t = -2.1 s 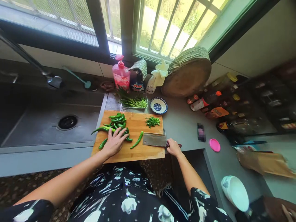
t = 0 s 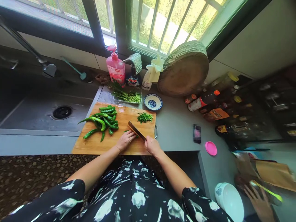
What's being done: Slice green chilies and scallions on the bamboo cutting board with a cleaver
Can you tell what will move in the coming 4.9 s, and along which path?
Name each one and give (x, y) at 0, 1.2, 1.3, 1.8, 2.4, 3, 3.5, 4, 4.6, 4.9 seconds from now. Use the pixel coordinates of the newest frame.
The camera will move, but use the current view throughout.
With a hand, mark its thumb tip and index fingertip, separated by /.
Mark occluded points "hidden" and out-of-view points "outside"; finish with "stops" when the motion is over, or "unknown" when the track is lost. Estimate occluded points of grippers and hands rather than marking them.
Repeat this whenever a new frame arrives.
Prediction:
steel cleaver: (137, 131) (134, 132) (136, 134) (134, 131) (133, 129) (132, 129) (131, 128) (129, 128) (130, 129) (128, 131)
right hand: (146, 141)/(146, 140) (144, 142)/(144, 142) (144, 144)/(144, 143) (143, 142)/(143, 141) (140, 140)/(140, 137) (140, 141)/(138, 136) (138, 140)/(136, 132) (138, 142)/(135, 133) stops

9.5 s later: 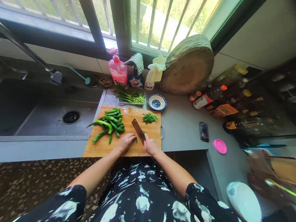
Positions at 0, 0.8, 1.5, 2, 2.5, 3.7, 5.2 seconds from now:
steel cleaver: (139, 131) (140, 133) (140, 133) (140, 133) (140, 133) (136, 138) (134, 132)
short green chili: hidden (121, 131) (121, 131) (121, 131) (121, 129) (128, 143) (133, 138)
long green chili: hidden hidden (112, 106) (107, 119) (103, 122) stops
left hand: (134, 139)/(137, 138) (118, 130)/(122, 129) (115, 106)/(116, 103) (117, 120)/(119, 119) (121, 131)/(119, 133) (129, 142)/(128, 140) (133, 141)/(137, 139)
right hand: (145, 142)/(145, 135) (145, 144)/(146, 137) (145, 144)/(147, 136) (146, 144)/(147, 136) (145, 144)/(147, 136) (143, 150)/(143, 144) (143, 143)/(141, 138)

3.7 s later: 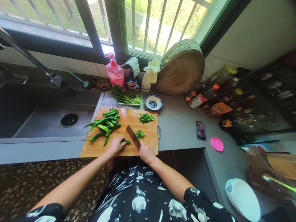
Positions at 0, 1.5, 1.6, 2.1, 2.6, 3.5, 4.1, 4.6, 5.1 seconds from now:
steel cleaver: (134, 137) (131, 131) (133, 132) (132, 129) (132, 131) (135, 136) (135, 130) (134, 131) (132, 131)
short green chili: (125, 141) (131, 136) stops
left hand: (127, 141)/(125, 140) (131, 140)/(135, 138) (131, 140)/(135, 139) (131, 140)/(135, 139) (130, 141)/(134, 138) (130, 140)/(134, 139) (134, 140)/(135, 137) (131, 140)/(134, 138) (130, 140)/(134, 138)
right hand: (141, 148)/(140, 143) (140, 141)/(138, 137) (142, 142)/(139, 137) (141, 142)/(138, 132) (141, 142)/(139, 132) (143, 147)/(139, 137) (142, 142)/(141, 133) (141, 143)/(140, 133) (139, 145)/(138, 135)

